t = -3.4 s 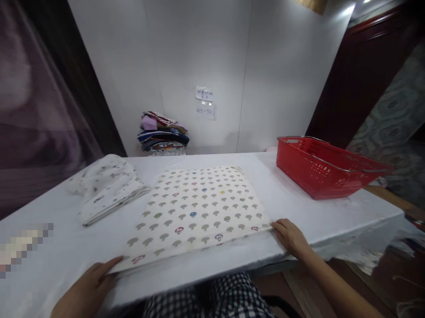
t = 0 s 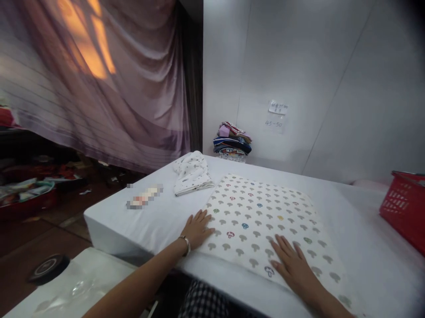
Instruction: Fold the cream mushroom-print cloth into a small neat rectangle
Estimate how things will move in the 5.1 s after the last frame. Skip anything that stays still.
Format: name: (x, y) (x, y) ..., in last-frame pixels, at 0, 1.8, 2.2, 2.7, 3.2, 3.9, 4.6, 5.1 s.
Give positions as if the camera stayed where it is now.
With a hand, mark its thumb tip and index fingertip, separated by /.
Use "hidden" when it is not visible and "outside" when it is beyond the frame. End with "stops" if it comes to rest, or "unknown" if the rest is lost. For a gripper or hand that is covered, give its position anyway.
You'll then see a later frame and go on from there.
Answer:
cream mushroom-print cloth: (262, 223) (262, 223) (262, 223) (262, 223) (262, 223) (262, 223) (252, 215) (250, 215)
left hand: (213, 229)/(211, 216) (231, 170)/(226, 172) (237, 183)/(232, 177) (237, 183)/(233, 177) unknown

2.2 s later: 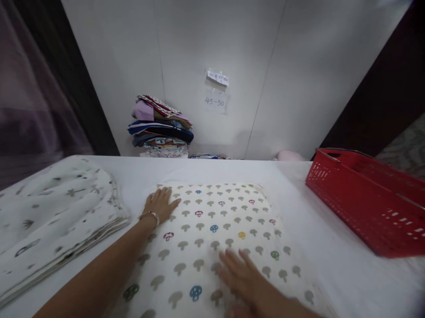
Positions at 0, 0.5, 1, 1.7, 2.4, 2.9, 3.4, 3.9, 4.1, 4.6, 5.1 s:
cream mushroom-print cloth: (212, 240) (212, 240) (212, 240) (212, 240) (207, 255) (203, 256) (200, 254) (201, 258) (202, 259) (201, 260) (199, 256)
right hand: (226, 313)/(218, 272) (244, 188)/(249, 182) (249, 200)/(252, 190) (274, 243)/(273, 224) outside/(334, 303) outside/(330, 297) outside/(328, 297) outside/(332, 301) (350, 317)/(333, 295) (319, 281)/(320, 287) (321, 286)/(323, 293)

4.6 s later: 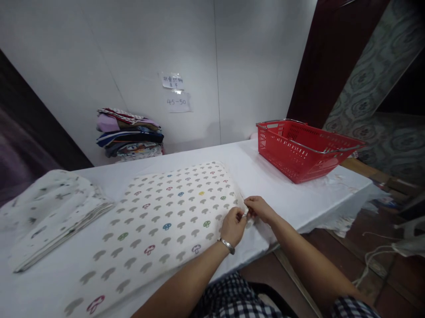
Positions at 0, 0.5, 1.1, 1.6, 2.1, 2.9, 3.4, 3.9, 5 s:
cream mushroom-print cloth: (171, 216) (171, 215) (170, 215) (171, 215) (184, 213) (178, 214) (179, 213) (181, 212) (184, 213)
left hand: (244, 218)/(244, 217) (248, 226)/(250, 223) (250, 225)/(249, 221) (233, 208)/(228, 213) (160, 223)/(154, 233) (239, 203)/(236, 209) (239, 206)/(238, 210) (232, 194)/(232, 199) (234, 194)/(227, 185)
right hand: (244, 203)/(245, 206) (250, 208)/(250, 210) (247, 208)/(248, 211) (251, 212)/(254, 217) (254, 218)/(255, 222) (245, 222)/(239, 225) (236, 181)/(234, 180) (231, 177)/(232, 177) (227, 167)/(228, 168)

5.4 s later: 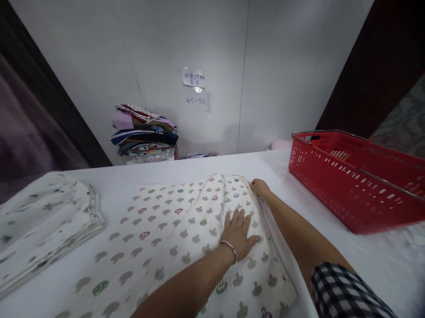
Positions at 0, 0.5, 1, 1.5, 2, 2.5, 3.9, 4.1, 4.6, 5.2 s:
cream mushroom-print cloth: (191, 235) (188, 239) (184, 248) (185, 249) (190, 252) (186, 243) (187, 236) stops
right hand: (250, 186)/(251, 186) (266, 230)/(267, 231) (286, 260)/(290, 266) (291, 252)/(295, 263) (231, 195)/(233, 185) (232, 188)/(236, 181) (236, 179)/(237, 179) (235, 177)/(238, 180) (237, 177)/(239, 176) (229, 186)/(233, 178)

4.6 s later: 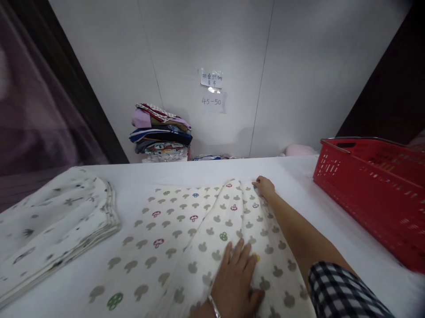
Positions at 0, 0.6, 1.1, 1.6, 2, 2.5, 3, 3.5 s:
cream mushroom-print cloth: (201, 246) (202, 249) (208, 268) (198, 283) (196, 279) outside (193, 299) (193, 291)
left hand: (261, 297)/(259, 257) (263, 295)/(260, 257) (209, 281)/(208, 251) outside/(152, 305) (160, 317)/outside outside outside outside
right hand: (254, 183)/(256, 183) (246, 193)/(249, 184) (265, 223)/(267, 208) (280, 270)/(278, 242) outside/(323, 291) outside outside/(335, 312) outside

